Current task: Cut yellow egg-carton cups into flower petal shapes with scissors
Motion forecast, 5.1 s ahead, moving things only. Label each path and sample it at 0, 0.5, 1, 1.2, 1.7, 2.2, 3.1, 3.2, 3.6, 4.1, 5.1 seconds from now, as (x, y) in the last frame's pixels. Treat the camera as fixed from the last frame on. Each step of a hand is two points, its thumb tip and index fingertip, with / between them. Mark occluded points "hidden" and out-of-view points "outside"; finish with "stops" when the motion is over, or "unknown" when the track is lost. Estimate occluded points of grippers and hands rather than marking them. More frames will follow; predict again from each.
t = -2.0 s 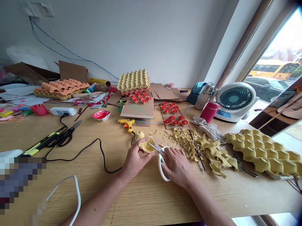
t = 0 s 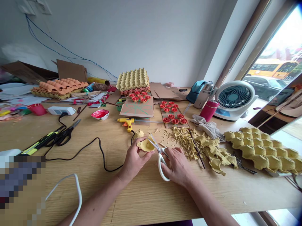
yellow egg-carton cup: (146, 145) (146, 144) (148, 144) (148, 144) (150, 144) (149, 143) (151, 146) (151, 145) (152, 146) (144, 140) (140, 138)
left hand: (153, 151)/(148, 140) (152, 149)/(145, 140) (152, 151)/(148, 141) (151, 149)/(148, 139) (151, 151)/(147, 143) (150, 149)/(148, 141) (151, 151)/(149, 143) (151, 150)/(150, 141) (151, 148)/(151, 142) (150, 145)/(146, 135) (138, 139)/(143, 138)

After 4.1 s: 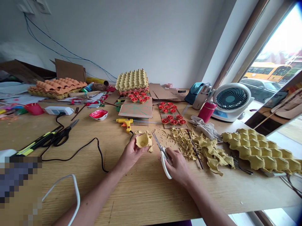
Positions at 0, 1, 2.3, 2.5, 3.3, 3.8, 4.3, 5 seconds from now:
white-handled scissors: (162, 154) (161, 155) (161, 156) (161, 156) (169, 144) (169, 144) (171, 144) (160, 156)
yellow egg-carton cup: (143, 141) (139, 139) (142, 137) (142, 138) (156, 154) (156, 154) (156, 150) (145, 141)
left hand: (149, 146)/(145, 135) (137, 139)/(142, 139) (139, 141)/(139, 139) (140, 141)/(140, 140) (155, 159)/(156, 157) (154, 156)/(155, 156) (160, 161)/(157, 149) (144, 143)/(146, 139)
right hand: (161, 157)/(168, 162) (161, 159)/(168, 163) (161, 159)/(166, 163) (161, 159)/(166, 163) (162, 155)/(162, 149) (161, 157)/(163, 150) (160, 155)/(165, 149) (160, 162)/(164, 161)

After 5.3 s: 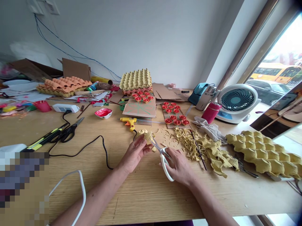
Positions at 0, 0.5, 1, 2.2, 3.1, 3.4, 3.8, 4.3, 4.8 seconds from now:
left hand: (148, 140)/(148, 135) (151, 144)/(151, 138) (150, 143)/(149, 136) (151, 144)/(153, 135) (150, 143)/(150, 133) (153, 147)/(155, 138) (152, 146)/(153, 135) (151, 144)/(150, 133) (150, 145)/(149, 134)

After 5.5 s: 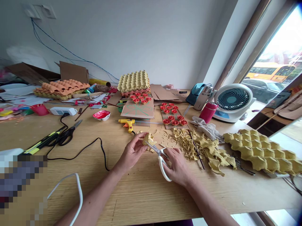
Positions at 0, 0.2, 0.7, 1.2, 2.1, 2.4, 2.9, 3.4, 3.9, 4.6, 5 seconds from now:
left hand: (149, 145)/(148, 134) (148, 146)/(147, 134) (148, 145)/(146, 135) (147, 143)/(146, 134) (148, 143)/(147, 139) (148, 144)/(147, 138) (150, 146)/(149, 140) (149, 144)/(146, 136) (152, 149)/(150, 141) (149, 146)/(149, 138) (152, 148)/(151, 140)

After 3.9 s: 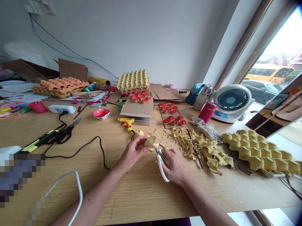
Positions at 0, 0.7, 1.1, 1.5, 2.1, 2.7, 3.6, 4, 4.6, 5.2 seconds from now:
yellow egg-carton cup: (150, 142) (149, 141) (151, 143) (150, 141) (150, 142) (149, 141) (148, 142) (147, 142) (143, 140) (135, 134)
left hand: (151, 148)/(150, 140) (149, 145)/(148, 137) (151, 147)/(150, 139) (150, 146)/(148, 138) (150, 147)/(148, 139) (150, 147)/(146, 138) (148, 148)/(147, 140) (150, 147)/(146, 139) (144, 141)/(144, 133) (133, 134)/(135, 129)
right hand: (157, 160)/(163, 162) (158, 160)/(165, 165) (157, 159)/(162, 162) (158, 158)/(164, 164) (157, 159)/(163, 162) (158, 159)/(165, 164) (158, 159)/(165, 164) (159, 158)/(166, 165) (161, 156)/(169, 162) (162, 156)/(168, 161)

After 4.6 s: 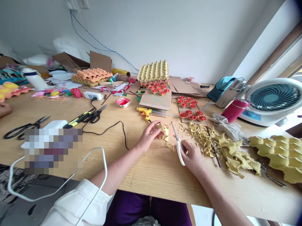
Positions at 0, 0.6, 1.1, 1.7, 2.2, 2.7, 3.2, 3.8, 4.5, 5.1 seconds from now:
white-handled scissors: (178, 143) (178, 143) (178, 153) (182, 135) (182, 130) (185, 130) (186, 129) (185, 130) (180, 132) (186, 131)
yellow egg-carton cup: (160, 128) (154, 122) (153, 121) (157, 123) (168, 133) (171, 137) (171, 138) (170, 136) stops
left hand: (162, 129)/(162, 122) (153, 121)/(153, 117) (151, 121)/(153, 116) (158, 126)/(157, 119) (169, 138)/(168, 128) (167, 136)/(168, 139) (170, 140)/(171, 138) (168, 134)/(169, 136) (173, 141)/(172, 140) (171, 140)/(170, 133)
right hand: (176, 146)/(184, 153) (177, 147)/(183, 152) (180, 155)/(186, 158) (184, 139)/(189, 143) (174, 138)/(176, 134) (177, 139)/(178, 134) (177, 139)/(179, 134) (176, 139)/(178, 134) (171, 143)/(175, 139) (176, 139)/(179, 136)

